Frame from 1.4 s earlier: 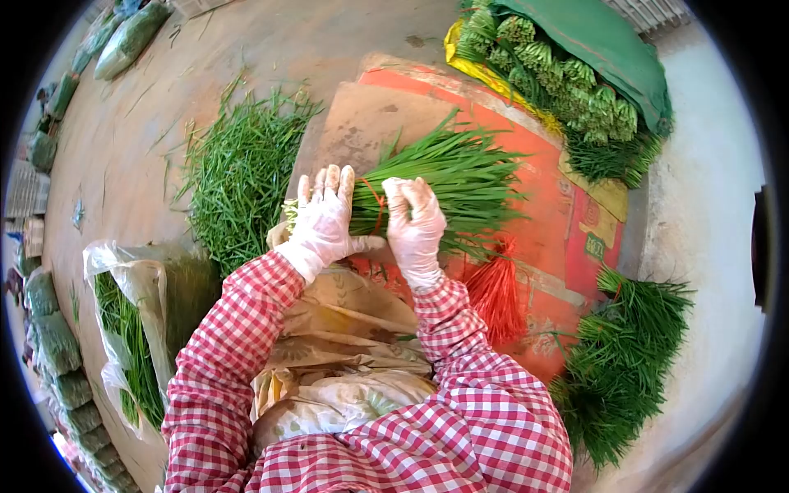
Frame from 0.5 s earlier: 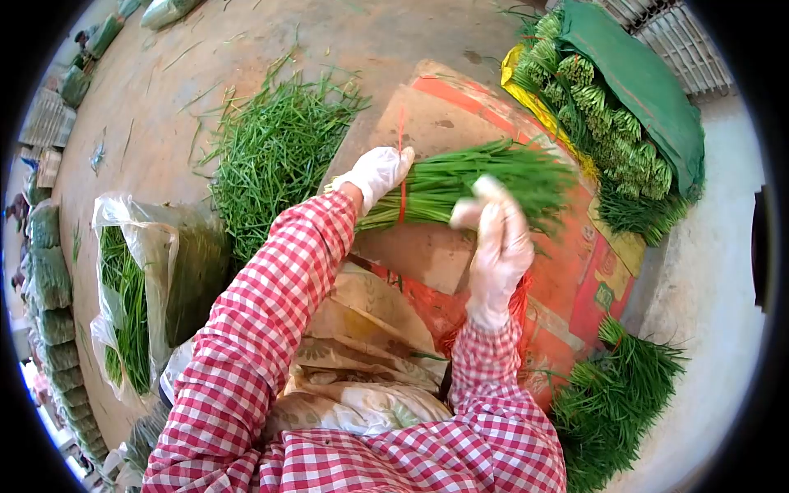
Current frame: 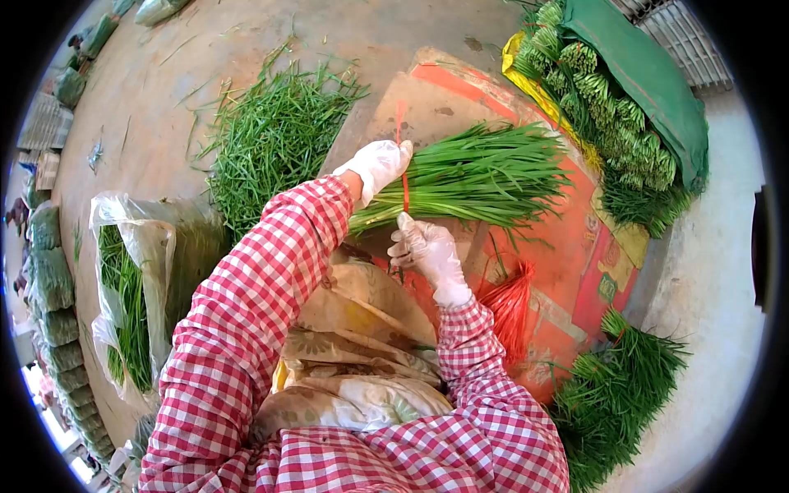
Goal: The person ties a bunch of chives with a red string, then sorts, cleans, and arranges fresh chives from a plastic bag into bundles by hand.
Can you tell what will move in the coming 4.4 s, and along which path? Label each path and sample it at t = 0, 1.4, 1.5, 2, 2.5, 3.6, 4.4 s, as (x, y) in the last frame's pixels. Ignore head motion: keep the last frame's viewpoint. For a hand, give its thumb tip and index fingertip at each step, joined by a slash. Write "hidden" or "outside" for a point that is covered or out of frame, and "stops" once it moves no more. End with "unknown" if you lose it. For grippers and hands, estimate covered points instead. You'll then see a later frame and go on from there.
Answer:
tied bunch of green chives: (454, 181) (447, 186) (444, 187) (459, 193) (453, 186) (511, 129) (528, 168)
red plastic string: (406, 191) (410, 203) (410, 204) (416, 215) (409, 206) (343, 150) (355, 150)
left hand: (414, 148)/(398, 167) (393, 153)/(411, 163) (392, 156)/(408, 165) (404, 164)/(417, 168) (395, 159)/(403, 168) (358, 143)/(383, 136) (368, 147)/(401, 157)
right hand: (405, 217)/(400, 231) (361, 268)/(360, 283) (364, 279)/(370, 299) (389, 240)/(384, 257) (361, 270)/(365, 289) (477, 195)/(470, 179) unknown

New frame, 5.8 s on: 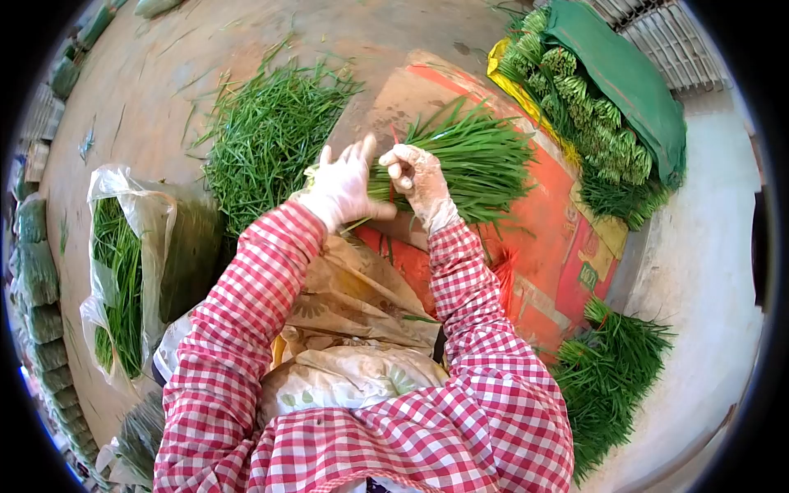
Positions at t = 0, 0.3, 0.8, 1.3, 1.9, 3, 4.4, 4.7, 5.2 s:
tied bunch of green chives: (438, 166) (435, 170) (434, 171) (440, 160) (568, 257) (580, 384) (624, 349) stops
red plastic string: (396, 139) (368, 156) (394, 210) (384, 167) (481, 263) (510, 382) hidden hidden hidden
left hand: (389, 215)/(369, 139) (379, 199)/(367, 160) (381, 211)/(363, 155) (367, 191)/(378, 134) (456, 265)/(532, 224) (177, 163)/(170, 153) (376, 125)/(378, 103) (524, 279)/(525, 258) (451, 324)/(459, 305)
right hand: (398, 150)/(387, 160) (369, 170)/(360, 172) (415, 254)/(415, 249) (468, 218)/(450, 227) (589, 303)/(559, 261) (586, 387)/(587, 392) (559, 346)/(555, 354) (530, 335)/(525, 337) (477, 279)/(481, 290)

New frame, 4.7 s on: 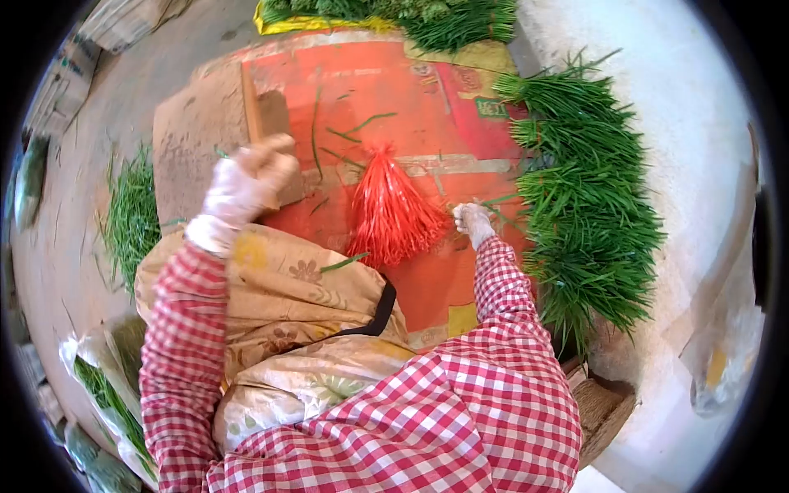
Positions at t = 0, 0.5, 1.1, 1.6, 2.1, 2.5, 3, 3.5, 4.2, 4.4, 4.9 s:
red plastic string: hidden hidden hidden hidden (186, 227) (171, 187) (101, 273) stops
loose bunch of green chives: hidden hidden hidden hidden hidden hidden hidden (135, 461) (125, 407) (122, 405) (131, 415)
left hand: (291, 164)/(288, 145) (322, 258)/(320, 235) (320, 258)/(316, 238) (300, 240)/(297, 212) (125, 427)/(116, 419) (211, 479)/(206, 476) (205, 489)/(200, 487) (155, 472)/(147, 464) (148, 398)/(119, 407) (139, 399)/(115, 406) (140, 403)/(118, 406)
right hand: (458, 205)/(453, 211) (349, 197)/(369, 203) (388, 185)/(384, 189) (381, 197)/(387, 202) (214, 158)/(206, 170) (189, 136)/(178, 140) (144, 216)/(141, 210) (134, 397)/(120, 404) (141, 385)/(134, 385) stops

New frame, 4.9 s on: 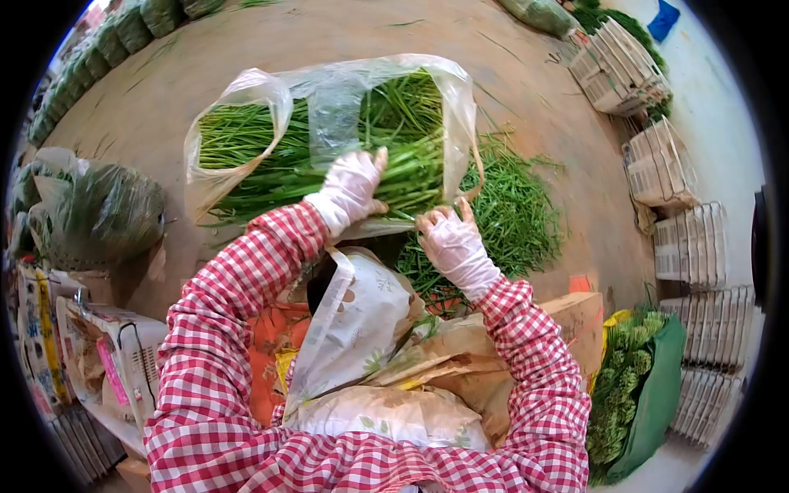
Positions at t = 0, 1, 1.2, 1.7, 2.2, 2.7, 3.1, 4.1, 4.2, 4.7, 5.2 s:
loose bunch of green chives: (370, 179) (369, 161) (371, 187) (378, 175) (368, 140) (367, 149) (372, 147) (294, 132) (298, 130) (333, 137) (324, 131)
left hand: (383, 208)/(382, 151) (365, 190)/(357, 124) (369, 221)/(366, 157) (369, 211)/(364, 154) (350, 167)/(332, 125) (341, 164)/(332, 123) (351, 165)/(333, 125) (289, 126)/(265, 123) (293, 122)/(266, 117) (296, 125)/(265, 120) (289, 120)/(270, 116)
right hand: (422, 240)/(423, 220) (449, 209)/(450, 208) (443, 223)/(444, 221) (441, 216)/(445, 216) (447, 232)/(443, 216) (423, 173)/(413, 174) (433, 186)/(419, 182) (302, 111)/(333, 118) (307, 117)/(342, 116) (410, 112)/(408, 129) (393, 116)/(395, 111)

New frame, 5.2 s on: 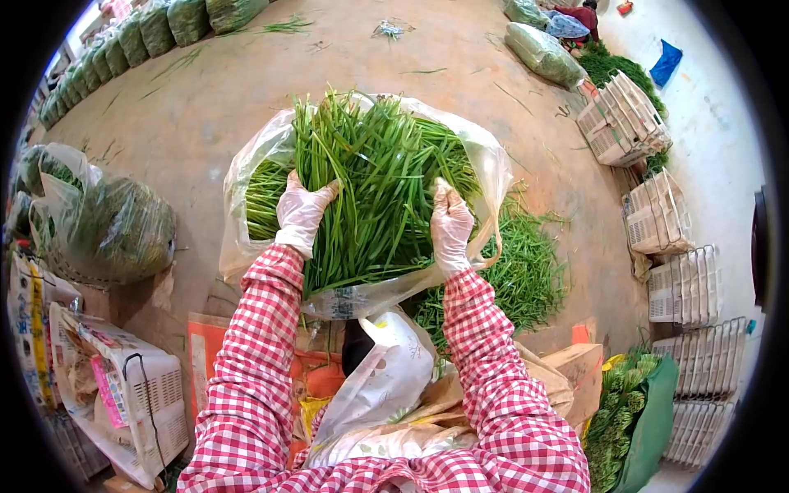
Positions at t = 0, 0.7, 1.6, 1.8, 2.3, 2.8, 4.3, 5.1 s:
loose bunch of green chives: (374, 197) (389, 201) (440, 252) (452, 251) (544, 253) (603, 269) (492, 353) (628, 256)
left hand: (339, 181)/(315, 169) (371, 246)/(344, 195) (442, 203)/(436, 195) (446, 223)/(448, 205) (286, 217)/(295, 204) (262, 262)/(275, 248) (461, 308)/(488, 277) (458, 360)/(449, 372)
right hand: (439, 188)/(439, 182) (445, 157)/(430, 152) (482, 210)/(478, 188) (452, 219)/(461, 187) (657, 231)/(647, 205) (684, 248)/(681, 235) (455, 425)/(534, 363) (658, 227)/(659, 219)

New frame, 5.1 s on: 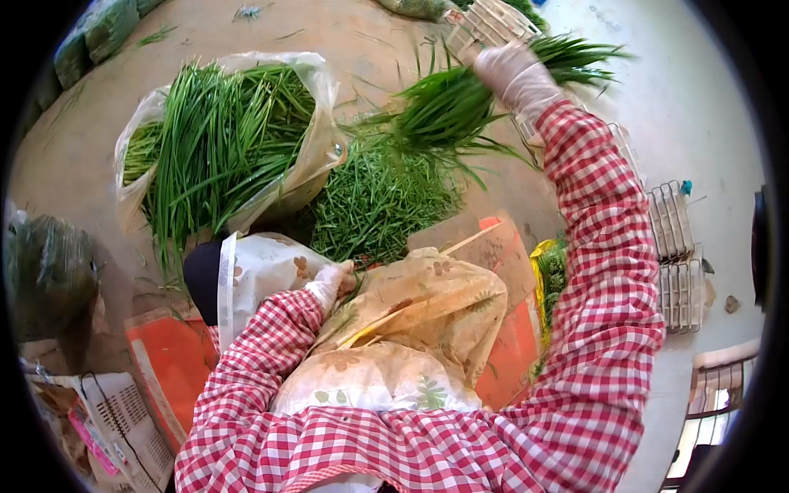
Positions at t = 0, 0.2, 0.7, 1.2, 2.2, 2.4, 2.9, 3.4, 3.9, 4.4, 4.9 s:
loose bunch of green chives: (469, 99) (459, 122) (444, 127) (390, 165) (263, 272) (270, 313) (273, 312) (281, 313) (273, 314) (289, 308) (296, 307)
left hand: (352, 259)/(348, 273) (351, 255)/(355, 264) (385, 266)/(413, 281) (359, 162)/(412, 149) (245, 361)/(254, 335) (264, 387)/(267, 358) (276, 385)/(274, 350) (289, 390)/(287, 355) (283, 391)/(283, 360) (299, 387)/(293, 347) (302, 383)/(288, 334)
right hand: (489, 64)/(487, 57) (486, 92)/(487, 91) (472, 101)/(473, 100) (439, 205)/(432, 165) (378, 194)/(339, 189) (354, 192)/(345, 201) (324, 288)/(321, 247) (348, 192)/(347, 197) (325, 307)/(325, 268) (364, 220)/(366, 215) (334, 219)/(336, 205)

